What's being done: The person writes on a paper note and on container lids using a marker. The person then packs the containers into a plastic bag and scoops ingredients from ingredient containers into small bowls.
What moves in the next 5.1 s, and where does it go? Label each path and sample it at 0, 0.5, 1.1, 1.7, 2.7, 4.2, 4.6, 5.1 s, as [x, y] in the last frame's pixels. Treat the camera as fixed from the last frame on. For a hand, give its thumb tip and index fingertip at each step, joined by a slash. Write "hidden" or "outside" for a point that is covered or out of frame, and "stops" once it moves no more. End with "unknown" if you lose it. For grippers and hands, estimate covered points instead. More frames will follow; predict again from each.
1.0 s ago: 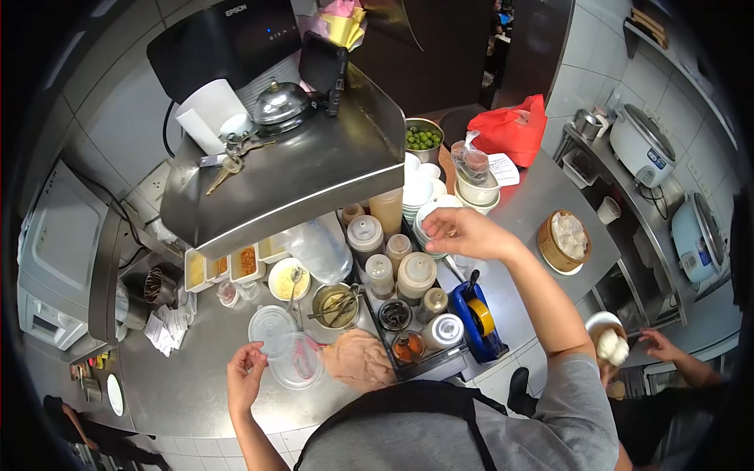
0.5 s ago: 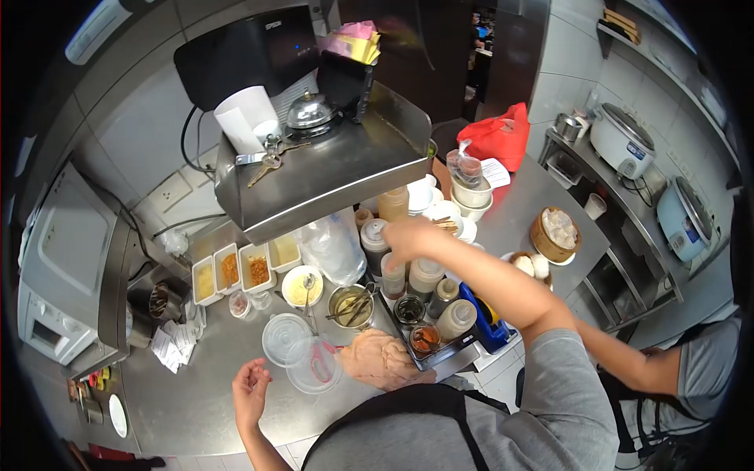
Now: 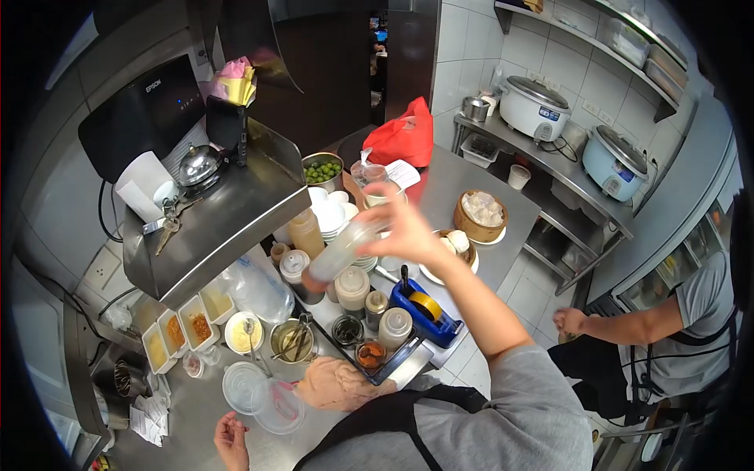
translucent squeeze bottle of oil: [345, 248] [498, 195] [512, 214] [526, 222] [518, 202] [322, 301] stops
small white sauce bowl: hidden [386, 236] [386, 236] [386, 236] [386, 236] hidden hidden [398, 220]
left hand: [239, 422]/[233, 414] [257, 394]/[253, 386] [272, 380]/[271, 376] [288, 365]/[286, 363] [286, 367]/[286, 366] [274, 415]/[271, 408] [287, 423]/[281, 415] [273, 436]/[273, 425]
right hand: [364, 250]/[367, 192] [496, 213]/[506, 189] [497, 207]/[498, 205] [512, 216]/[512, 216] [502, 195]/[504, 195] [381, 221]/[378, 217] [388, 237]/[389, 238] [412, 212]/[402, 213]

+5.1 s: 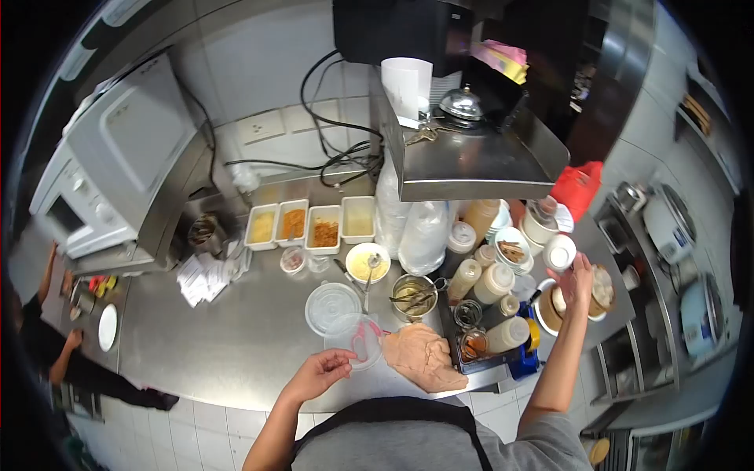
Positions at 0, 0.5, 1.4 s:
small white sauce bowl: [560, 252] [284, 346] [256, 287]
left hand: [350, 366]/[356, 356] [267, 328]/[292, 331] [239, 277]/[259, 275]
right hand: [574, 252]/[564, 249] [280, 322]/[279, 315] [270, 220]/[274, 218]

